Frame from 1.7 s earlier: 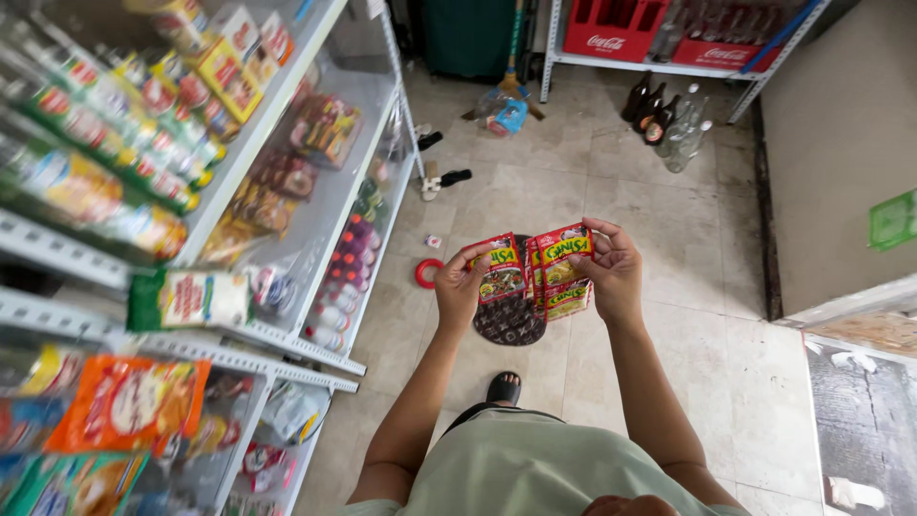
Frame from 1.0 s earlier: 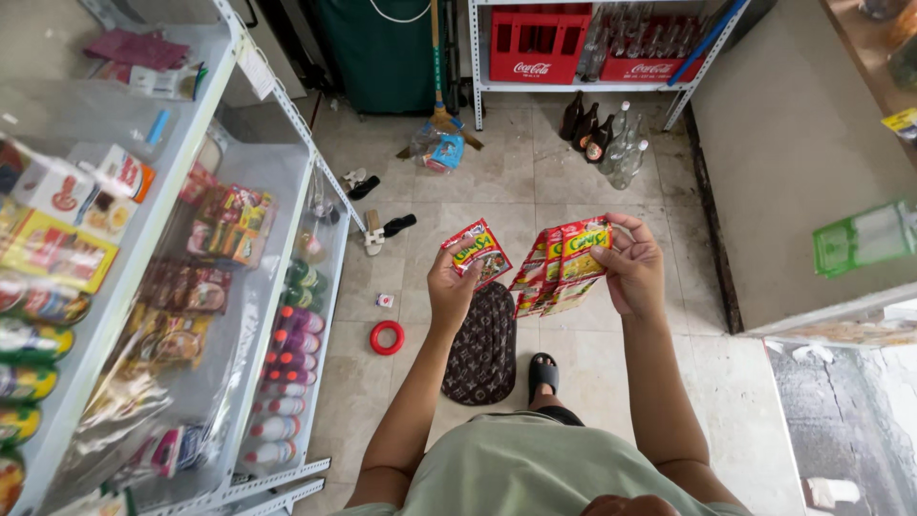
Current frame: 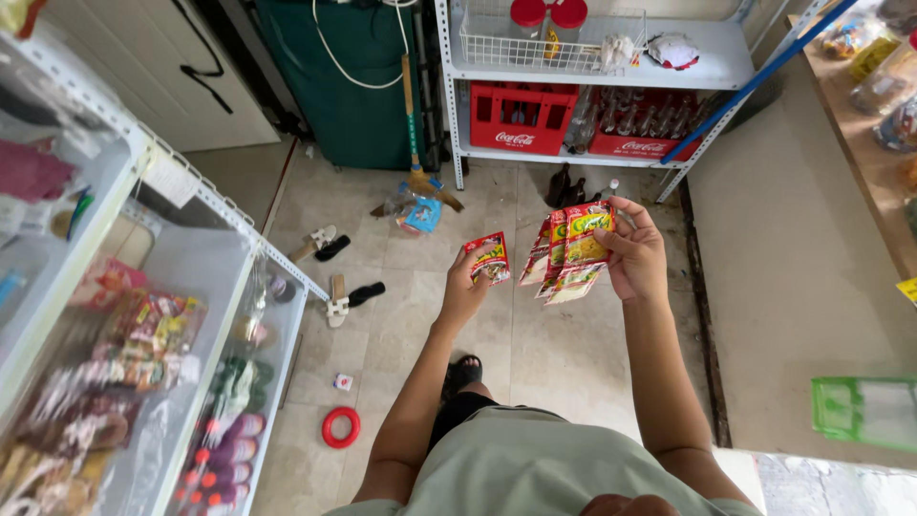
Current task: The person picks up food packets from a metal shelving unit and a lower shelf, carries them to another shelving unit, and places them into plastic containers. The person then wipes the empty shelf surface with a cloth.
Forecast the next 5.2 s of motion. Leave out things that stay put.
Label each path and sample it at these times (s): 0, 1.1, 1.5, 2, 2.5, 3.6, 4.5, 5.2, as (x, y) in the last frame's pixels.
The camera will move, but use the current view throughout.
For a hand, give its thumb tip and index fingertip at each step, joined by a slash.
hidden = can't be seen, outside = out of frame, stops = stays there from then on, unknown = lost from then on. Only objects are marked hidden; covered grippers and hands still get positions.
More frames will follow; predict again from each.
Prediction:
single red Ginisa seasoning sachet: (487, 258) (527, 13) outside outside outside stops
strip of red and yellow Ginisa sachets: (582, 247) (621, 4) outside outside outside outside outside outside
strip of red Ginisa sachets with brown dish picture: (545, 255) outside outside outside outside hidden outside outside
left hand: (483, 270)/(492, 244) (521, 29)/(525, 2) outside outside outside outside outside outside
right hand: (601, 231)/(611, 200) outside outside outside outside outside outside outside

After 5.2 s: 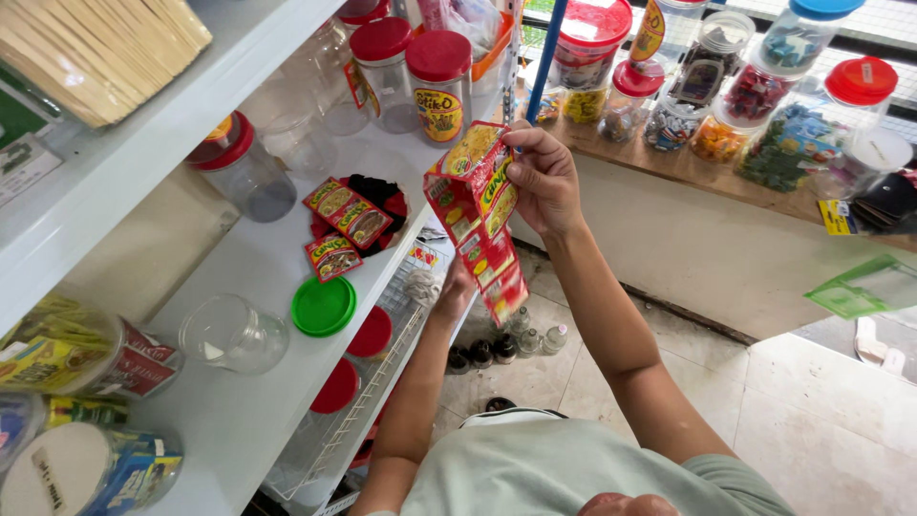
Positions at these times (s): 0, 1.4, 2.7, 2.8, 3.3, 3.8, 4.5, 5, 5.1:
strip of red and yellow Ginisa sachets: (477, 212) (424, 290) (305, 377) (308, 364) (275, 388) (156, 335) (176, 363) (185, 370) (182, 370)
small clear plastic jar: (235, 334) (235, 334) (235, 334) (235, 334) (235, 334) (235, 334) (212, 339) stops
left hand: (461, 280)/(483, 223) (391, 285)/(422, 251) (287, 365)/(300, 316) (283, 365)/(300, 319) (320, 376)/(249, 358) (255, 379)/(171, 385) (258, 341)/(166, 331) (245, 359)/(151, 332) (260, 354)/(148, 335)
right hand: (511, 169)/(509, 141) (453, 271)/(429, 239) (356, 372)/(333, 336) (360, 342)/(341, 322) (335, 331)/(309, 320) (230, 301)/(211, 276) (220, 326)/(193, 334) (221, 333)/(200, 342) (218, 339)/(196, 347)

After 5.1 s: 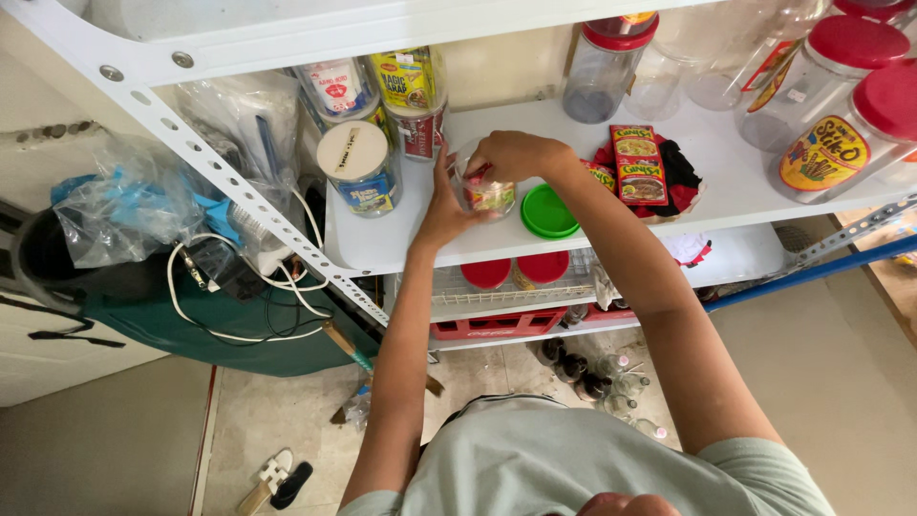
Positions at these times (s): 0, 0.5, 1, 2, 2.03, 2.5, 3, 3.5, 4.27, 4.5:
single red Ginisa seasoning sachet: (599, 176) (599, 176) (599, 176) (589, 192) (590, 193) (557, 118) (497, 185) hidden hidden hidden
strip of red and yellow Ginisa sachets: (487, 188) (496, 189) (521, 194) stops
strip of red Ginisa sachets with brown dish picture: (638, 163) (638, 163) (638, 163) (638, 163) (638, 163) (638, 163) (638, 163) (657, 160) (647, 203) (668, 227)
small clear plastic jar: (484, 182) (491, 183) (499, 183) (497, 178) (497, 178) (503, 179) (503, 186) (531, 179) stops
left hand: (496, 218)/(443, 146) (500, 222)/(449, 146) (501, 204)/(493, 181) (496, 202)/(493, 170) (496, 202)/(493, 169) (497, 203)/(496, 167) (501, 203)/(487, 157) (517, 195)/(483, 144) (644, 259)/(625, 188) (582, 222)/(596, 173)
right hand: (488, 185)/(468, 179) (492, 153)/(477, 149) (645, 160)/(662, 152) (596, 205)/(591, 158) (596, 203)/(591, 159) (569, 118)/(577, 111) (509, 182)/(486, 172) (635, 188)/(683, 156) (671, 255)/(691, 196) (741, 305)/(745, 247)

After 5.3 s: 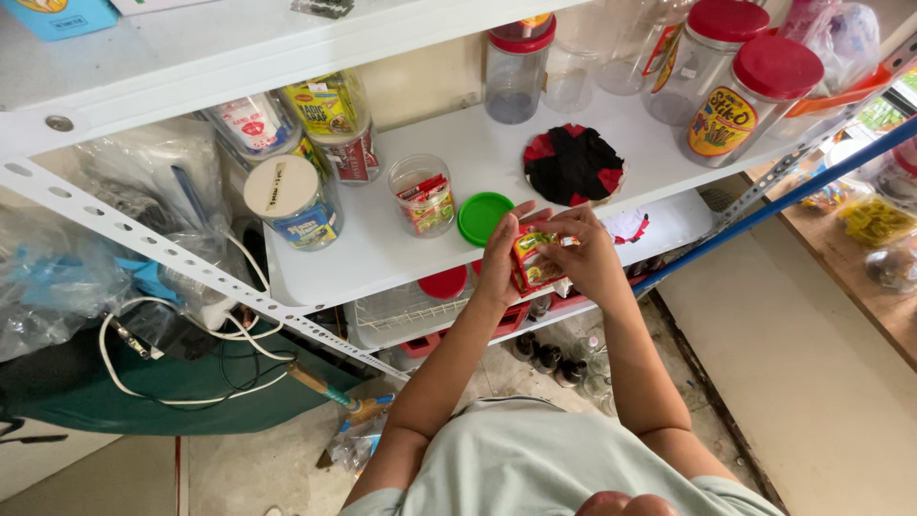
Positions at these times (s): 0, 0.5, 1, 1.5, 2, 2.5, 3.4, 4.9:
strip of red Ginisa sachets with brown dish picture: (536, 259) (489, 280) (433, 268) (439, 277) (437, 283) (424, 296) (427, 301) (509, 292)
left hand: (510, 217)/(532, 203) (498, 261)/(471, 202) (453, 259)/(431, 241) (456, 267)/(426, 231) (462, 278)/(443, 253) (451, 297)/(437, 268) (450, 292)/(436, 274) (373, 292)/(422, 255)
right hand: (538, 248)/(536, 224) (506, 290)/(500, 216) (475, 261)/(462, 247) (460, 280)/(457, 253) (469, 275)/(468, 253) (460, 292)/(456, 273) (464, 293)/(467, 268) (517, 267)/(510, 286)

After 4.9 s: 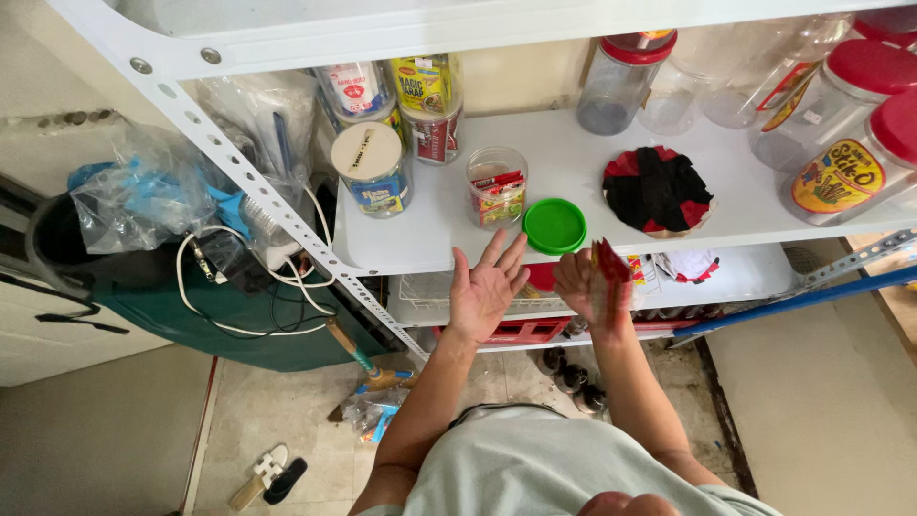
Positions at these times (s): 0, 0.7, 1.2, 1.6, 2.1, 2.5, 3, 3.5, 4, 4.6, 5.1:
strip of red Ginisa sachets with brown dish picture: (612, 280) (521, 265) (520, 251) (513, 264) (543, 279) (544, 278) (548, 280) (549, 279) (547, 282) (530, 264) (582, 161)
left hand: (453, 248)/(508, 226) (522, 266)/(514, 256) (522, 264)/(509, 250) (529, 281)/(506, 254) (507, 265)/(542, 295) (497, 254)/(544, 286) (495, 255)/(543, 291) (498, 253)/(545, 290) (499, 259)/(544, 293) (520, 287)/(553, 234) (519, 211)/(495, 169)
right hand: (603, 261)/(591, 279) (541, 259)/(536, 253) (539, 267)/(560, 226) (531, 300)/(527, 263) (604, 240)/(597, 240) (659, 249)/(619, 253) (666, 254)/(623, 254) (656, 259)/(624, 258) (616, 273)/(610, 256) (538, 293)/(543, 263) (590, 173)/(603, 157)

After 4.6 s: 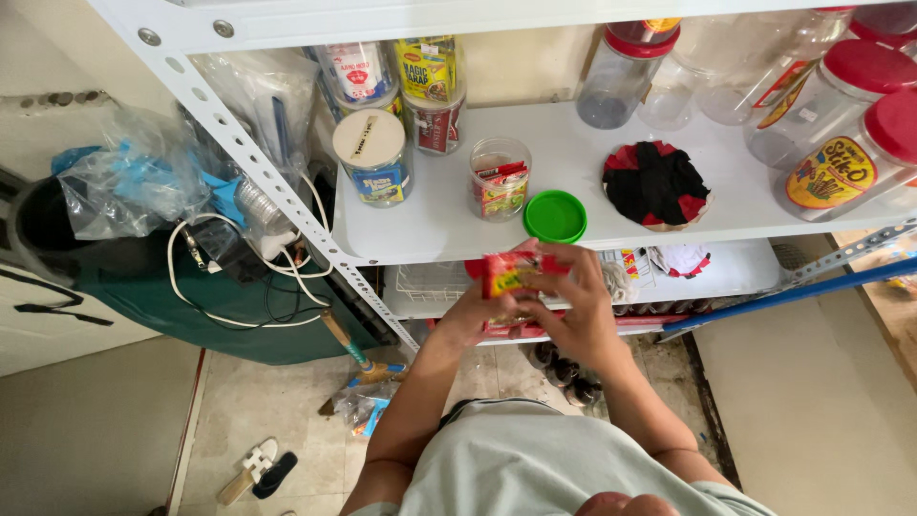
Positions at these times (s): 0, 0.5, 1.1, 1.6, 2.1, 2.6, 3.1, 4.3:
strip of red Ginisa sachets with brown dish picture: (513, 272) (559, 169) (503, 163) (497, 166) (495, 180) (494, 170) (486, 181) (503, 238)
small clear plastic jar: (499, 178) (499, 178) (502, 192) (500, 194) (499, 190) (498, 179) (491, 192) (503, 248)
round green plastic lid: (555, 216) (555, 216) (555, 216) (555, 216) (555, 216) (556, 226) (564, 149) (513, 245)
left hand: (504, 297)/(534, 242) (499, 219)/(475, 178) (503, 205)/(486, 183) (483, 182)/(475, 170) (470, 168)/(478, 154) (514, 216)/(444, 153) (504, 217)/(472, 165) (497, 245)/(490, 195)
right hand: (522, 302)/(526, 272) (568, 181)/(580, 165) (518, 150)/(503, 138) (516, 155)/(495, 141) (520, 171)/(488, 158) (545, 259)/(529, 188) (548, 166)/(578, 139) (541, 231)/(475, 187)

